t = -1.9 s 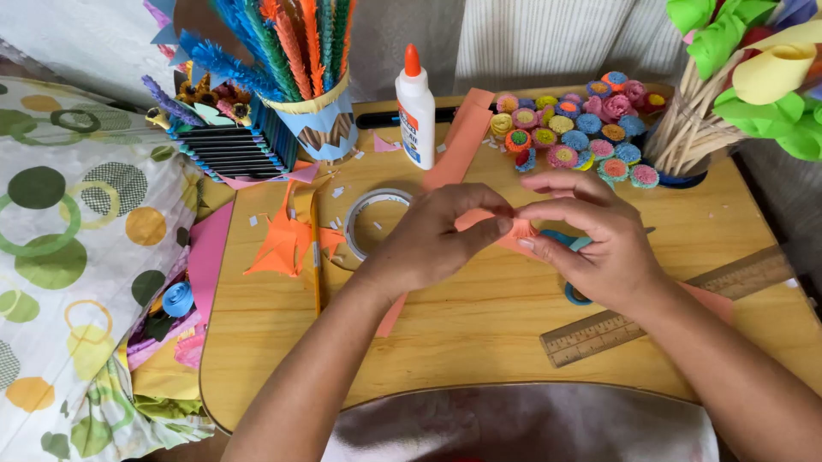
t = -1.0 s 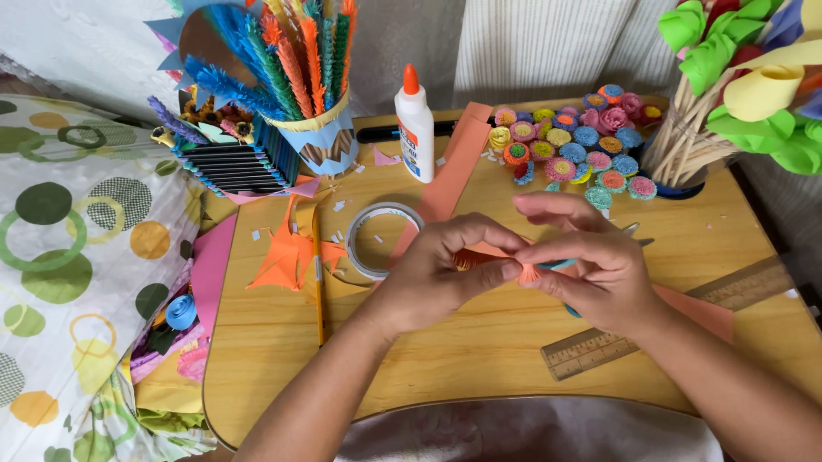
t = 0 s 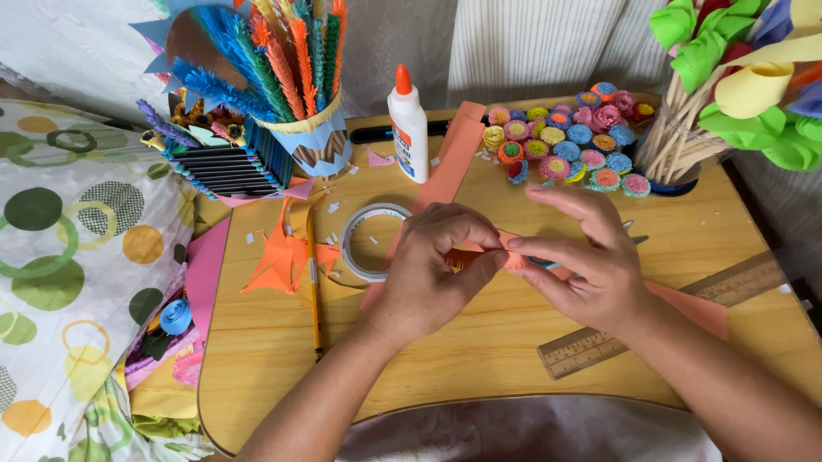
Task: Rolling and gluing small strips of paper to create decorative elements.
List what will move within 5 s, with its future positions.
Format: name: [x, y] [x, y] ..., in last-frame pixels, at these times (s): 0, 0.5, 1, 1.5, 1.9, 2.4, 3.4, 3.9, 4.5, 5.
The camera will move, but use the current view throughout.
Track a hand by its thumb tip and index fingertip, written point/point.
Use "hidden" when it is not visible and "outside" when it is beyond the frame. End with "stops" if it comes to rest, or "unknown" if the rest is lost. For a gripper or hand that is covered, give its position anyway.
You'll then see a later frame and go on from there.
fringed orange paper roll: [512, 259] [519, 273] [521, 270] [508, 252] [509, 255] [509, 255] [525, 273] [520, 260] [516, 258] [513, 255]
left hand: [499, 253]/[497, 251] [507, 264]/[506, 260] [515, 266]/[521, 257] [505, 250]/[504, 250] [505, 252]/[504, 248] [497, 249]/[496, 247] [516, 260]/[522, 259] [507, 252]/[519, 252] [506, 249]/[508, 244] [497, 250]/[491, 250]
right hand: [516, 260]/[513, 245] [514, 287]/[517, 256] [514, 285]/[516, 242] [507, 259]/[516, 235] [508, 253]/[512, 242] [511, 254]/[514, 247] [517, 289]/[523, 261] [516, 271]/[522, 234] [512, 254]/[509, 244] [512, 253]/[514, 243]

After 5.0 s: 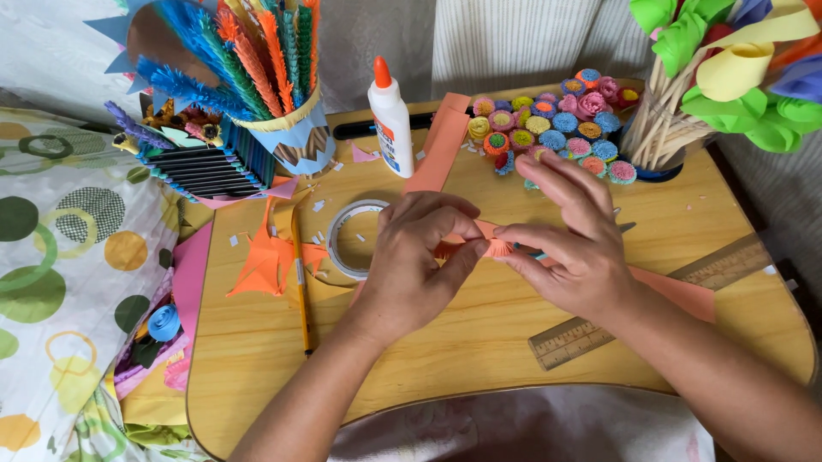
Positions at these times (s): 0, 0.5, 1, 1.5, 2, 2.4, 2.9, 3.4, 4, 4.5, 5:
fringed orange paper roll: [497, 246] [503, 261] [509, 264] [500, 247] [502, 244] [501, 247] [512, 270] [512, 260] [488, 225] [487, 222] [491, 228]
left hand: [481, 243]/[475, 243] [492, 252]/[486, 254] [501, 257]/[511, 258] [492, 241]/[496, 236] [494, 241]/[489, 242] [491, 243]/[480, 251] [503, 262]/[502, 257] [502, 257]/[511, 250] [479, 229]/[475, 222] [473, 226]/[473, 217] [479, 230]/[481, 224]
right hand: [496, 245]/[498, 234] [501, 265]/[502, 249] [510, 275]/[509, 248] [496, 246]/[496, 225] [511, 231]/[505, 225] [510, 239]/[505, 231] [510, 277]/[510, 260] [513, 275]/[504, 241] [508, 248]/[494, 211] [505, 251]/[491, 211] [503, 260]/[492, 218]

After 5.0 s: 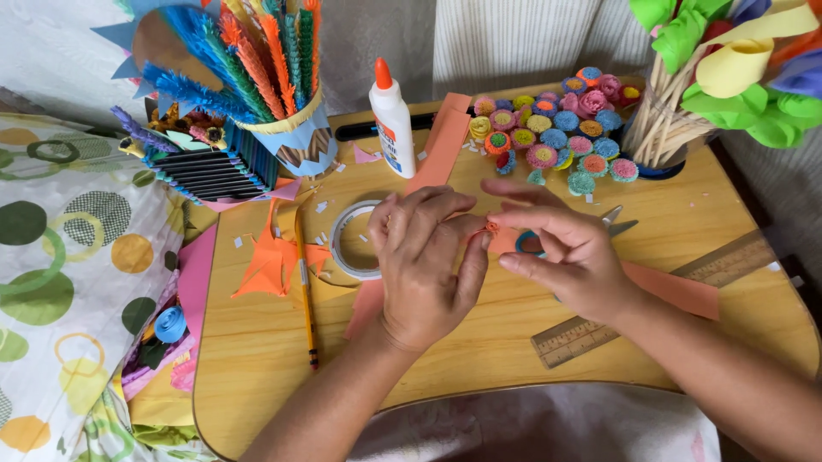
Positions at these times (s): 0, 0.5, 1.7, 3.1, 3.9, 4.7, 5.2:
fringed orange paper roll: [492, 230] [503, 243] [505, 264] [503, 248] [500, 248] [508, 258] [503, 246]
left hand: [480, 231]/[482, 225] [497, 243]/[497, 235] [495, 256]/[491, 258] [501, 248]/[499, 236] [491, 245]/[483, 246] [500, 254]/[508, 244] [494, 244]/[502, 232]
right hand: [504, 262]/[493, 220] [506, 236]/[501, 226] [510, 265]/[503, 248] [504, 242]/[498, 236] [499, 243]/[501, 235] [503, 267]/[505, 251] [485, 268]/[496, 223]

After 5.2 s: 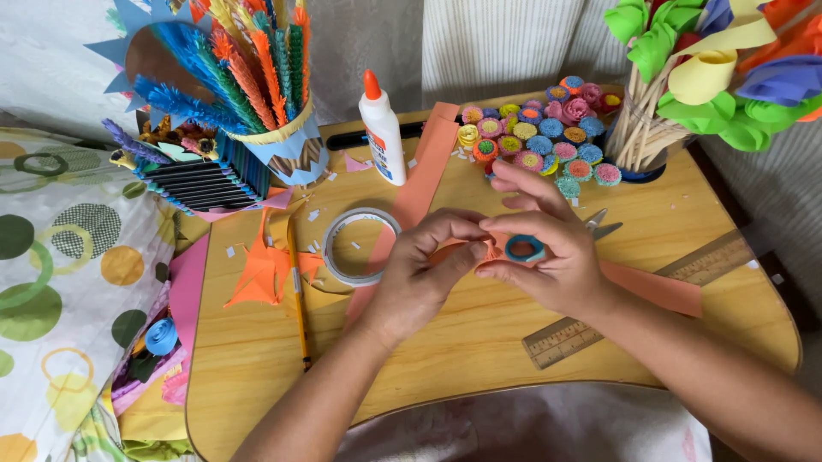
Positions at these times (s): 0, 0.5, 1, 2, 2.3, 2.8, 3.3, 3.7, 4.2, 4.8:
left hand: [482, 248]/[489, 236] [476, 250]/[480, 241] [474, 246]/[479, 240] [468, 245]/[465, 238] [469, 247]/[469, 241] [486, 257]/[488, 240] [485, 253]/[499, 243] [474, 246]/[486, 237] [471, 243]/[476, 236] [478, 245]/[476, 239]
right hand: [474, 271]/[483, 227] [477, 257]/[470, 239] [481, 255]/[469, 240] [488, 251]/[484, 241] [482, 259]/[481, 239] [482, 278]/[484, 239] [485, 273]/[483, 245] [471, 261]/[473, 229] [480, 251]/[476, 235] [482, 249]/[483, 237]

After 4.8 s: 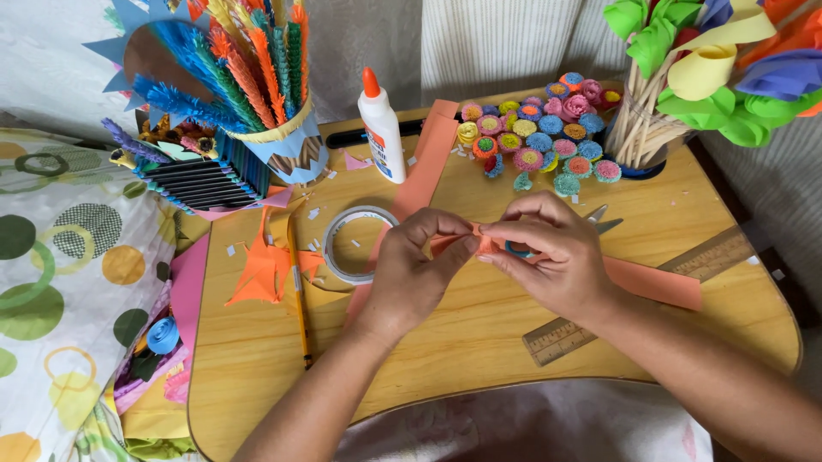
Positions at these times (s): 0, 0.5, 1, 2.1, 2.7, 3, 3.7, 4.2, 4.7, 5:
fringed orange paper roll: [484, 244] [489, 250] [499, 259] [483, 241] [483, 243] [490, 254] [497, 261] [481, 255] [482, 249] [490, 238]
left hand: [478, 243]/[476, 237] [481, 246]/[482, 241] [494, 250]/[502, 242] [483, 234]/[481, 224] [476, 240]/[473, 236] [486, 251]/[481, 247] [488, 258]/[496, 242] [494, 251]/[491, 244] [493, 245]/[489, 236] [481, 238]/[479, 229]
right hand: [482, 247]/[483, 235] [485, 259]/[490, 236] [491, 275]/[490, 239] [485, 246]/[484, 231] [485, 248]/[488, 236] [487, 259]/[490, 240] [485, 275]/[489, 229] [492, 250]/[496, 215] [493, 249]/[490, 240] [491, 245]/[493, 227]

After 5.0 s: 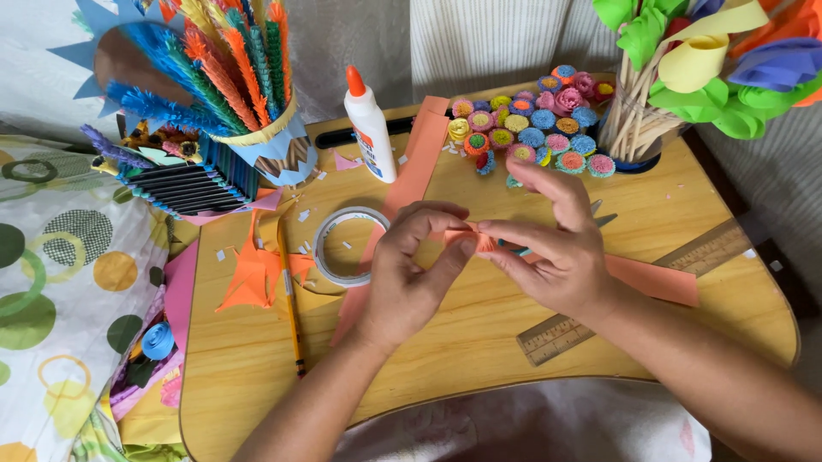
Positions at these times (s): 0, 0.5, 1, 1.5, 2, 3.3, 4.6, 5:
fringed orange paper roll: [479, 240] [475, 243] [481, 247] [483, 249] [473, 240] [489, 242] [489, 260] [484, 253]
left hand: [470, 240]/[467, 231] [466, 237]/[464, 239] [468, 240]/[468, 242] [471, 239]/[492, 236] [468, 237]/[468, 233] [478, 245]/[472, 232] [480, 254]/[493, 239] [476, 248]/[483, 234]
right hand: [480, 246]/[481, 228] [477, 246]/[474, 234] [474, 260]/[476, 239] [476, 263]/[486, 203] [470, 260]/[472, 228] [484, 244]/[486, 226] [480, 273]/[482, 245] [475, 266]/[477, 232]

